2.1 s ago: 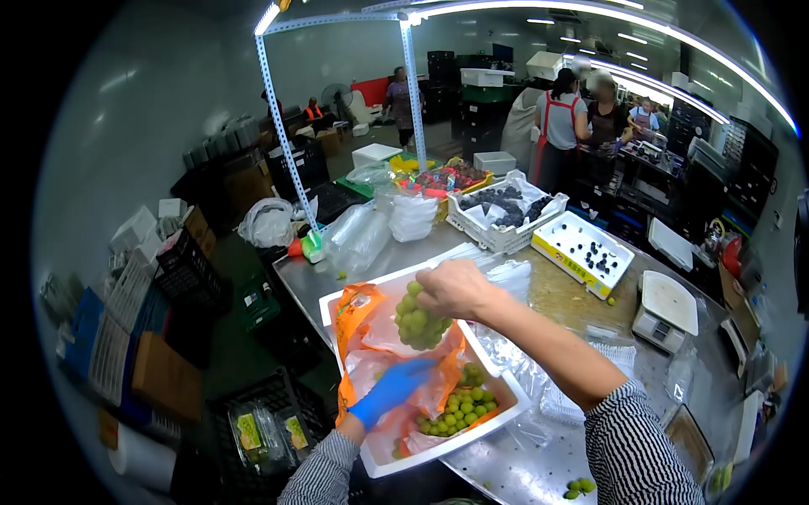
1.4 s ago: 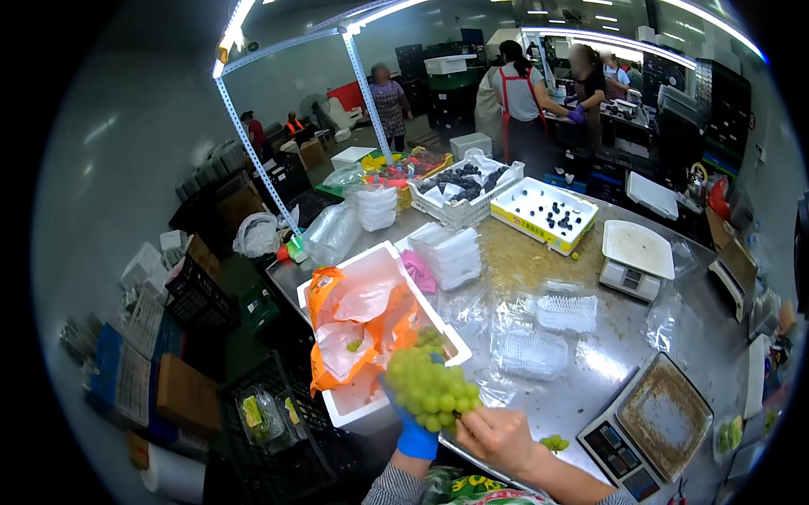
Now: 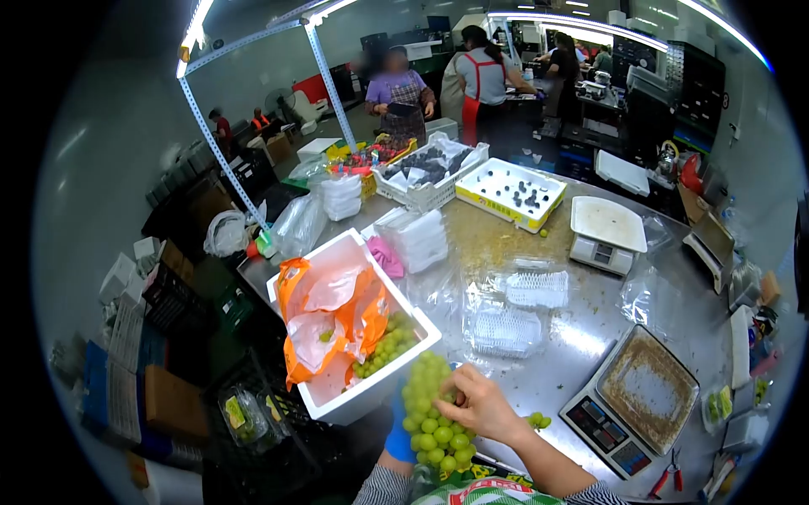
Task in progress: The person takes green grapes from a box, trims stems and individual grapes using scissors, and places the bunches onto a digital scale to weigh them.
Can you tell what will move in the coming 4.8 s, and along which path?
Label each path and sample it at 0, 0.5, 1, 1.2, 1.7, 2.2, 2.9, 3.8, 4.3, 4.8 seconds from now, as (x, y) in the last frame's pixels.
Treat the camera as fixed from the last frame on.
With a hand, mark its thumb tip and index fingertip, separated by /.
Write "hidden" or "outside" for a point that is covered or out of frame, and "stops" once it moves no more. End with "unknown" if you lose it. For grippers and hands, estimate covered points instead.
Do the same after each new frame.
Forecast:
large bunch of green grapes: (435, 417) (435, 414) (443, 416) (445, 418) (430, 421) (417, 429) (433, 415) (438, 405) (444, 409) (446, 417)
left hand: (435, 383)/(439, 367) (429, 385)/(442, 375) (433, 385)/(447, 375) (435, 387)/(450, 377) (425, 406)/(443, 397) (416, 415)/(436, 410) (434, 385)/(454, 383) (437, 370)/(459, 369) (428, 362)/(454, 358) (419, 381)/(452, 371)
right hand: (438, 403)/(445, 391) (436, 404)/(443, 392) (449, 402)/(457, 394) (453, 405)/(461, 397) (470, 379)/(467, 374) (393, 308)/(401, 281) (490, 373)/(488, 375) (479, 375)/(477, 375) (478, 381)/(476, 381) (473, 400)/(474, 398)

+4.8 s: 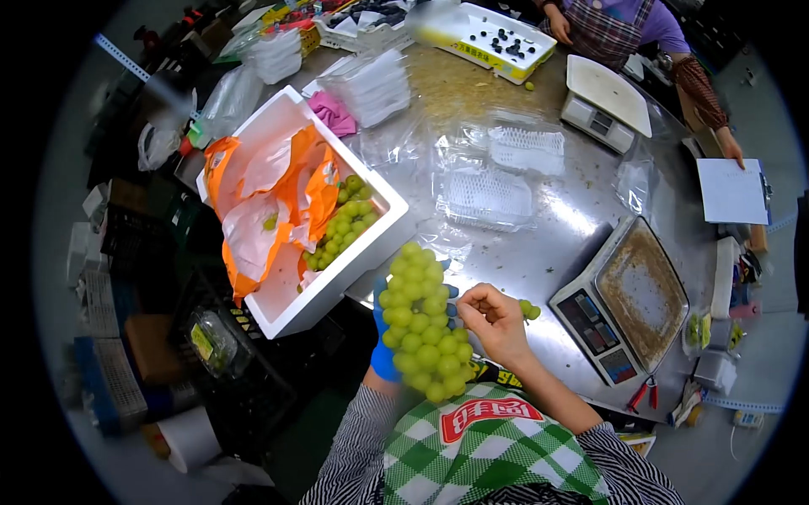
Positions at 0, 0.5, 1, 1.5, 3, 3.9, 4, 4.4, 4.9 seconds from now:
large bunch of green grapes: (423, 323) (420, 332) (409, 334) (372, 334) (611, 346) (598, 351) (594, 350) (561, 331) (561, 333)
red-handled scissors: (647, 389) (647, 389) (647, 389) hidden (649, 383) (655, 404) (638, 403) (597, 369) (605, 357)
left hand: (384, 277)/(426, 258) (381, 287)/(423, 269) (370, 296)/(408, 279) (339, 296)/(367, 277) (605, 323)/(623, 324) (587, 357)/(590, 328) (583, 358)/(583, 323) (551, 350)/(546, 290) (551, 346)/(549, 295)
right hand: (460, 307)/(460, 304) (428, 328)/(452, 323) (415, 323)/(431, 325) (295, 230)/(311, 177) (642, 391)/(668, 389) (657, 409)/(674, 377) (643, 412)/(659, 378) (614, 400)/(621, 363) (636, 377)/(635, 340)

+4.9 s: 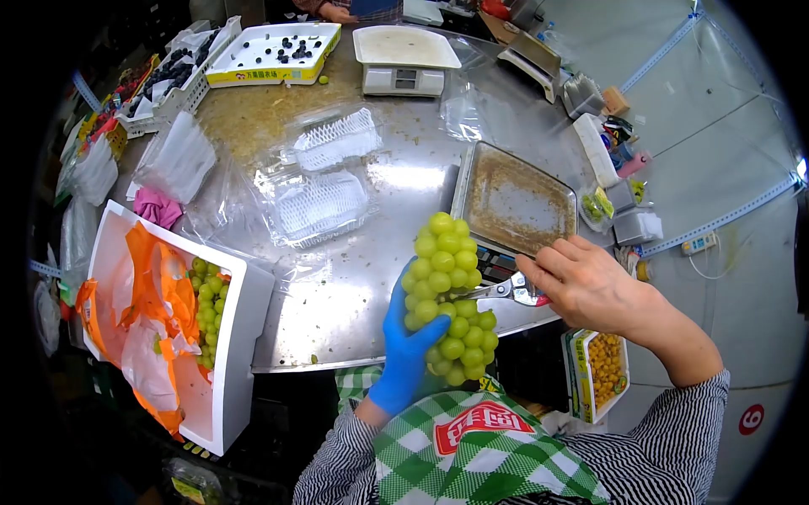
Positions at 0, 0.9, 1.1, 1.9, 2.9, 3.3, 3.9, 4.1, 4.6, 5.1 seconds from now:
large bunch of green grapes: (449, 298) (459, 287) (458, 283) (463, 290) (440, 284) (354, 239) (116, 339) (138, 359) (187, 317) (240, 285)
red-handled scissors: (512, 290) (524, 277) (521, 277) (520, 277) (558, 277) (487, 251) (116, 324) (114, 357) (189, 298) (326, 313)
left hand: (445, 318)/(416, 269) (460, 305)/(429, 266) (454, 301)/(430, 264) (457, 310)/(434, 271) (430, 298)/(406, 259) (384, 249)/(296, 186) (88, 365)/(109, 325) (126, 391)/(128, 345) (157, 347)/(174, 301) (206, 317)/(235, 261)
right hand: (555, 293)/(528, 261) (552, 287)/(531, 260) (552, 291)/(532, 260) (547, 280)/(529, 250) (528, 312)/(525, 274) (402, 256)/(389, 217) (121, 312)/(115, 278) (126, 344)/(117, 308) (230, 291)/(227, 264) (328, 337)/(317, 287)

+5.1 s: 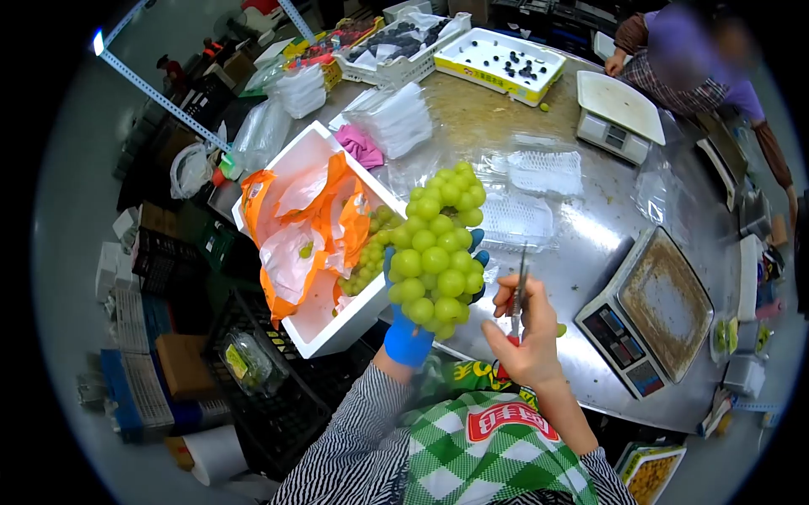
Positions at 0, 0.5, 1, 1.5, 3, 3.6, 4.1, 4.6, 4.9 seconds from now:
large bunch of green grapes: (437, 250) (428, 271) (309, 311) (268, 285) hidden hidden hidden hidden hidden
red-handled scissors: (518, 303) (490, 321) (378, 315) (287, 293) hidden (467, 266) (460, 266) (452, 266) (322, 265)
left hand: (394, 257)/(442, 231) (383, 280)/(419, 251) (285, 341)/(303, 300) (253, 312)/(257, 286) unknown
right hand: (486, 323)/(502, 283) (462, 334)/(488, 306) (358, 332)/(360, 310) (273, 306)/(271, 271) unknown

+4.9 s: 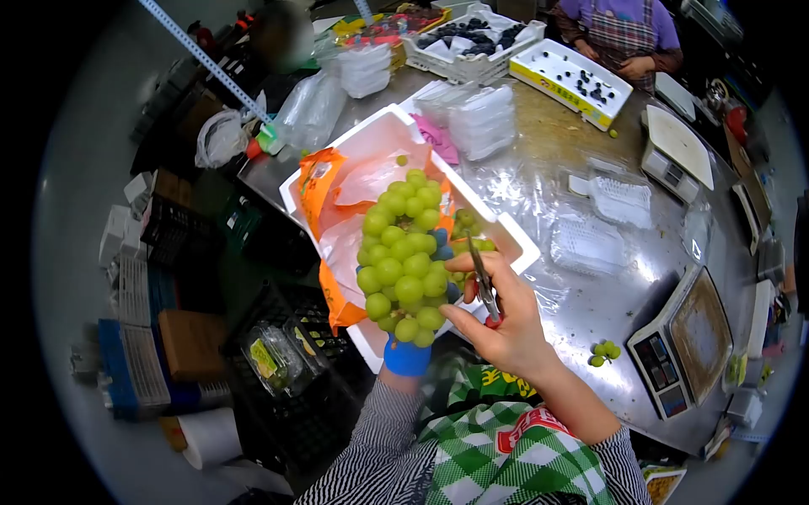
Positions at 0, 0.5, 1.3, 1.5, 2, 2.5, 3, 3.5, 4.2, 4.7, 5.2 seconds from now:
large bunch of green grapes: hidden (350, 274) (335, 261) (341, 260) (344, 265) (333, 271) (344, 267) (341, 272) (341, 272) (350, 249) (336, 251)
red-handled scissors: (485, 288) (393, 272) (393, 275) (395, 285) (428, 261) (428, 296) (437, 290) (432, 289) (421, 279) (450, 254) (459, 271)
right hand: (449, 311)/(461, 265) (380, 301)/(379, 269) (369, 288)/(368, 249) (369, 302)/(379, 261) (404, 275)/(401, 266) (435, 311)/(431, 279) (460, 308)/(451, 274) (461, 292)/(450, 267) (448, 275)/(434, 250) (447, 271)/(445, 241) (445, 286)/(448, 255)

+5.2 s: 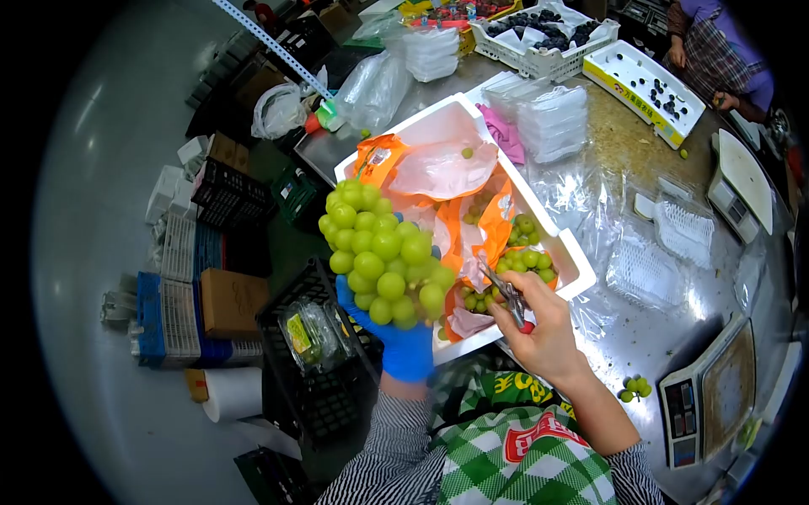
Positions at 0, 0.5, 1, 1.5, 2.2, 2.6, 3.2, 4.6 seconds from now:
large bunch of green grapes: (382, 255) (379, 279) (392, 290) (431, 293) (444, 273) (438, 266) (406, 274) (388, 295)
red-handled scissors: (509, 298) (497, 311) (493, 330) (514, 330) (534, 299) (534, 308) (480, 338) (480, 369)
left hand: (340, 274)/(368, 234) (350, 295)/(376, 257) (375, 304)/(388, 274) (402, 315)/(418, 276) (405, 284)/(423, 250) (396, 276)/(427, 244) (387, 283)/(438, 248) (367, 307)/(433, 268)
right hand: (493, 311)/(501, 279) (529, 305)/(508, 277) (521, 302)/(506, 286) (537, 296)/(523, 286) (564, 283)/(547, 260) (564, 292)/(548, 269) (515, 350)/(495, 310) (513, 387)/(501, 348)

